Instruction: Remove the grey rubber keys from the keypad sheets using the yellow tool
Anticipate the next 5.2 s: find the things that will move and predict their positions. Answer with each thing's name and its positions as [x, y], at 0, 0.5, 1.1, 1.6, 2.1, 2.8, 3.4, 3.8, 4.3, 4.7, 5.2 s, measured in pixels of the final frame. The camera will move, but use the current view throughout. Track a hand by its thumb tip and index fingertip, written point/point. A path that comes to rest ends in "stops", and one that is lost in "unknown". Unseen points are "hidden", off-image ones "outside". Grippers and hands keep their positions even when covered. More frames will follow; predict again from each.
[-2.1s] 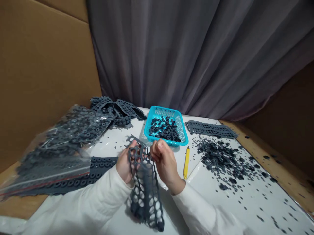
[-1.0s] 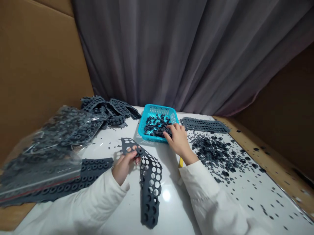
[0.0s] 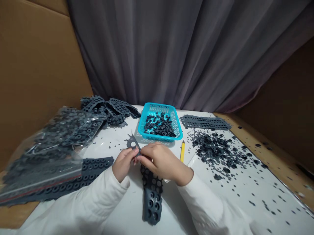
grey perforated rubber keypad sheet: [151, 181] [152, 179] [153, 180] [137, 180] [138, 179] [139, 181] [139, 182] [137, 179] [137, 179] [138, 178] [165, 155]
left hand: [141, 149]/[135, 160] [136, 144]/[129, 156] [142, 151]/[136, 160] [129, 140]/[128, 147] [129, 145]/[133, 148] [138, 148]/[136, 158] [136, 143]/[131, 155] [133, 142]/[126, 156] [130, 144]/[126, 151] [127, 147]/[132, 146] [151, 185]/[156, 173]
right hand: [138, 158]/[141, 164] [143, 145]/[144, 153] [137, 162]/[147, 166] [162, 130]/[162, 144] [169, 128]/[164, 152] [142, 153]/[150, 151] [145, 144]/[154, 154] [167, 127]/[165, 147] [159, 128]/[160, 140] [141, 152]/[138, 137] [173, 122]/[176, 118]

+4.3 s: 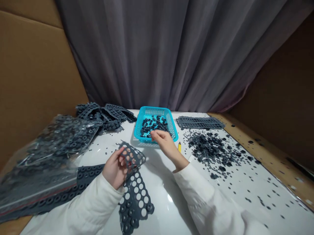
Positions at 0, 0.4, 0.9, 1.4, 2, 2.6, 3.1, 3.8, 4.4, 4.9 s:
grey perforated rubber keypad sheet: [133, 184] [134, 183] [160, 158] [160, 184] [148, 177] [135, 173] [133, 170] [136, 171] [138, 171] [144, 167]
small grey rubber key: hidden hidden hidden hidden hidden hidden hidden [149, 147] [152, 147] [153, 135]
left hand: [126, 149]/[122, 156] [123, 151]/[128, 151] [147, 188]/[153, 176] [147, 200]/[151, 199] [144, 168]/[144, 175] [135, 154]/[135, 163] [132, 152]/[130, 158] [129, 151]/[131, 159] [129, 151]/[131, 158] [137, 158]/[138, 158]
right hand: [153, 131]/[155, 143] [136, 156]/[133, 141] [166, 124]/[168, 120] [157, 150]/[151, 144] [149, 173]/[158, 176] [136, 156]/[142, 162] [137, 157]/[141, 162] [151, 141]/[150, 156] [155, 135]/[153, 155] [154, 137]/[154, 141]

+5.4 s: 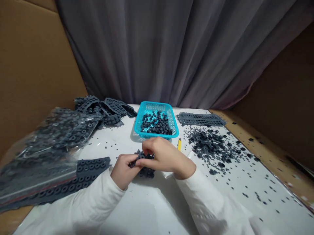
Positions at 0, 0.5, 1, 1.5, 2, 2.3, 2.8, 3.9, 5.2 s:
grey perforated rubber keypad sheet: [144, 166] [145, 172] [137, 166] [145, 161] [144, 163] [144, 162] [139, 164] [142, 167] [140, 165]
left hand: [143, 162]/[140, 171] [143, 160]/[140, 169] [132, 147]/[132, 147] [137, 154]/[140, 149] [142, 154]/[144, 156] [143, 158]/[141, 161] [135, 147]/[137, 147] [138, 152]/[140, 162] [130, 148]/[132, 150]
right hand: [139, 162]/[148, 157] [140, 157]/[150, 164] [146, 140]/[150, 150] [164, 128]/[166, 125] [142, 159]/[151, 156] [146, 155]/[150, 158] [137, 149]/[141, 153] [136, 161]/[145, 164] [154, 133]/[156, 147]

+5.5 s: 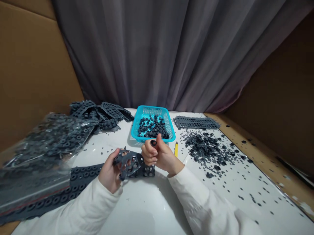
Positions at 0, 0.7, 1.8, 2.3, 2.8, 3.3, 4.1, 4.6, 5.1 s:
grey perforated rubber keypad sheet: [134, 164] [139, 165] [135, 164] [136, 165] [136, 166] [135, 166] [142, 162] [137, 158] [142, 164]
small grey rubber key: hidden hidden hidden hidden [151, 146] [157, 140] hidden hidden hidden
left hand: [121, 150]/[123, 153] [132, 155]/[131, 158] [130, 151]/[126, 158] [125, 148]/[123, 154] [122, 149]/[126, 151] [122, 150]/[126, 152] [136, 163]/[138, 165] [140, 173]/[141, 175] [141, 171]/[140, 169]
right hand: [158, 132]/[157, 154] [159, 128]/[162, 131] [136, 153]/[139, 161] [145, 143]/[149, 155] [153, 135]/[156, 158] [157, 130]/[161, 154] [177, 139]/[180, 139] [134, 171]/[144, 169] [180, 153]/[175, 156]

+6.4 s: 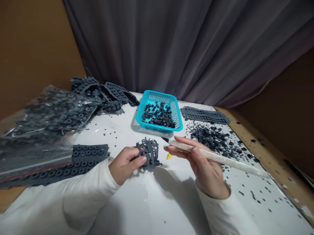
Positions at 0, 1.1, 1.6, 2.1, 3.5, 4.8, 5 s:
grey perforated rubber keypad sheet: [149, 155] [149, 156] [149, 157] [149, 156] [152, 160] [150, 165] [151, 171]
long white-handled blade: [213, 157] [202, 183] [206, 197] [202, 203] [201, 165] [182, 155] [182, 155]
left hand: [147, 159]/[140, 165] [149, 162]/[138, 174] [150, 162]/[139, 176] [151, 162]/[138, 175] [150, 165]/[145, 176] [157, 175]/[146, 185] [154, 169]/[144, 176]
right hand: [194, 148]/[179, 141] [157, 171]/[163, 169] [158, 175]/[162, 173] [157, 174]/[160, 177] [186, 143]/[183, 146] [156, 171]/[164, 183] [161, 168]/[168, 180]

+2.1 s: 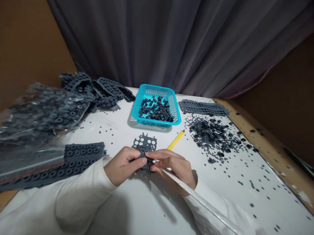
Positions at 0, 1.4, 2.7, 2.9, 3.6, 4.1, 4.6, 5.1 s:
grey perforated rubber keypad sheet: [145, 152] [149, 156] [146, 161] [147, 167] [148, 161] [145, 156] stops
long white-handled blade: [200, 199] [200, 158] [180, 149] stops
small grey rubber key: hidden hidden hidden hidden [176, 151] [176, 145] [174, 142] [178, 137]
left hand: [147, 158]/[135, 172] [146, 161]/[142, 173] [154, 171]/[143, 181] [150, 165]/[141, 173] [143, 153]/[145, 159] [136, 136]/[137, 143] [140, 140]/[140, 145] [142, 142]/[141, 146]
right hand: [153, 170]/[156, 173] [184, 136]/[182, 140] [152, 168]/[162, 179] [157, 164]/[165, 175] [183, 142]/[181, 164] [180, 133]/[180, 164] [182, 135]/[174, 155] [182, 133]/[166, 131]

